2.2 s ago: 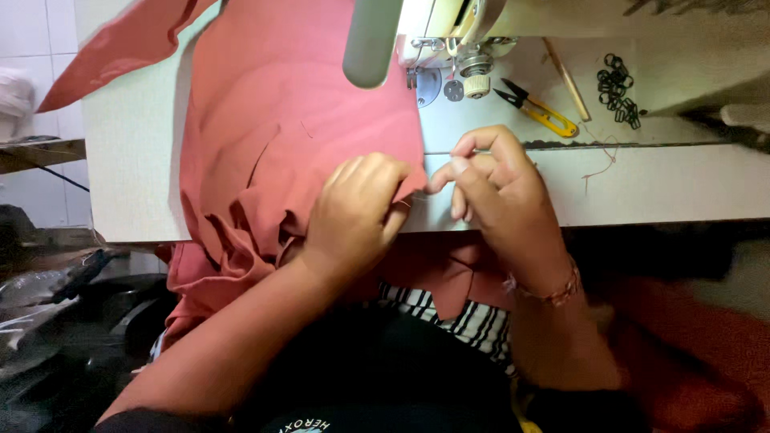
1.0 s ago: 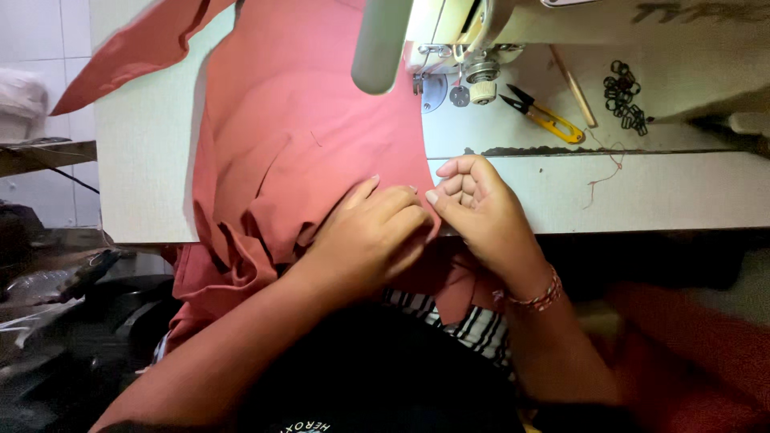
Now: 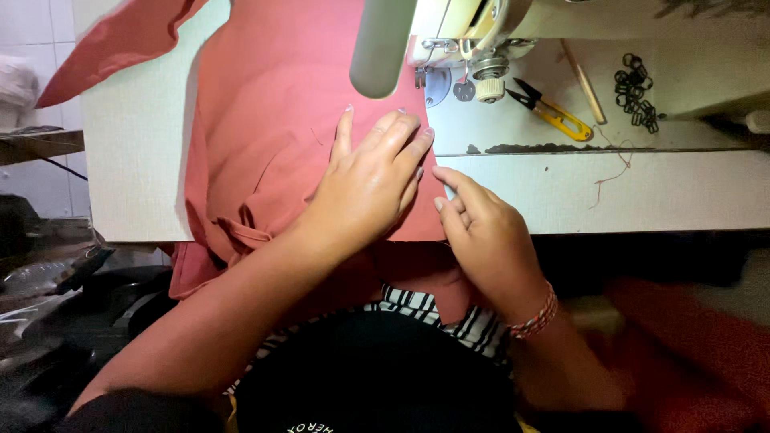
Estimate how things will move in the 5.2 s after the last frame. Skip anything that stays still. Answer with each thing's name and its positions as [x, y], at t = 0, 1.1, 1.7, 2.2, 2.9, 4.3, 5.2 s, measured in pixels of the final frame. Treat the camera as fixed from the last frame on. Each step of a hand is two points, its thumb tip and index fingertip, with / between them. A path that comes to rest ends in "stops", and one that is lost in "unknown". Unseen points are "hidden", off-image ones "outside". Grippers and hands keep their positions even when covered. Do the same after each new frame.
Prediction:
coral red fabric garment: [295, 142] [266, 103] [283, 126] [284, 124] [277, 120] [261, 83] [245, 61]
left hand: [416, 169]/[428, 138] [401, 128]/[422, 93] [408, 180]/[418, 163] [420, 182]/[434, 154] [412, 196]/[427, 155] [396, 161]/[407, 118] [392, 126]/[411, 67]
right hand: [442, 201]/[439, 167] [430, 161]/[427, 127] [441, 177]/[446, 147] [453, 181]/[453, 161] [457, 205]/[433, 183] [440, 167]/[419, 130] [444, 139]/[423, 99]

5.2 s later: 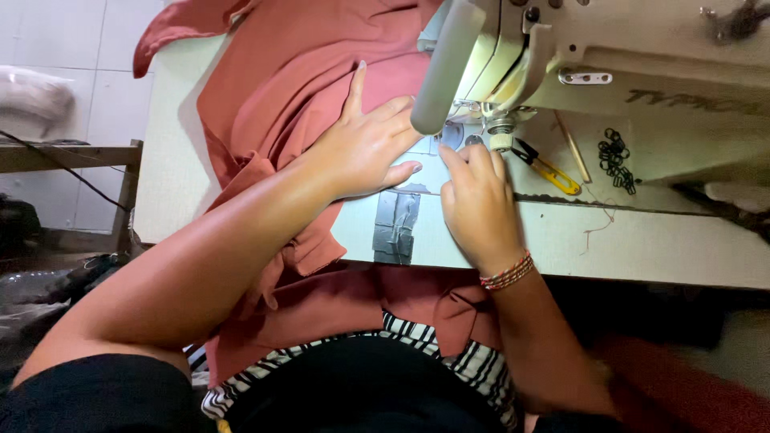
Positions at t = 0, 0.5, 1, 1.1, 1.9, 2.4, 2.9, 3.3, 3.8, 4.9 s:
coral red fabric garment: [298, 102] [300, 81] [285, 93] [272, 95] [259, 107] [240, 120] [256, 191] [254, 265] [253, 270] [315, 231]
yellow thread snips: [546, 170] [530, 164] [455, 201] [440, 198] [418, 147] [491, 166] [502, 164] stops
left hand: [413, 166]/[434, 120] [413, 100]/[421, 110] [404, 106]/[398, 99] [391, 101]/[386, 95] [378, 106]/[374, 102] [374, 113]/[376, 107] [314, 97]/[335, 95] [80, 212]/[73, 217] [63, 72]/[38, 74] [263, 145]/[281, 134]
right hand: [457, 181]/[442, 146] [529, 173]/[535, 154] [463, 184]/[449, 176] [440, 182]/[430, 175] [417, 128]/[399, 136] [476, 169]/[490, 145] [360, 234]/[355, 218] [403, 308]/[405, 273] [410, 307]/[393, 244] [466, 190]/[468, 181]

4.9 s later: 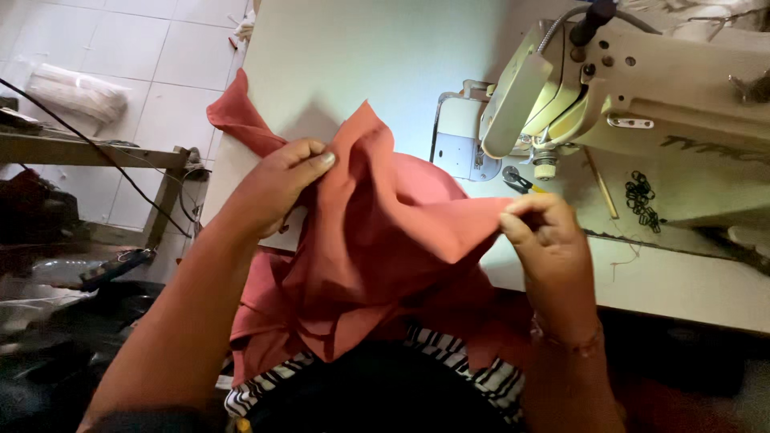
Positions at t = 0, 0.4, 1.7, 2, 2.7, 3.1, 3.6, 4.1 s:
coral red fabric garment: [367, 241] [384, 271] [376, 290] [377, 253] [356, 284] [355, 271] [362, 268] [365, 247]
left hand: [332, 161]/[347, 153] [354, 249]/[373, 246] [425, 212]/[430, 199] [366, 150]/[370, 156] [445, 235]/[443, 203] [408, 187]/[395, 195] [393, 169]/[388, 179] [284, 71]/[284, 67]
right hand: [506, 216]/[508, 208] [541, 231]/[539, 206] [450, 195]/[441, 197] [481, 260]/[479, 246] [446, 219]/[452, 209] [425, 278]/[434, 273] [446, 281]/[451, 267] [496, 283]/[501, 278]

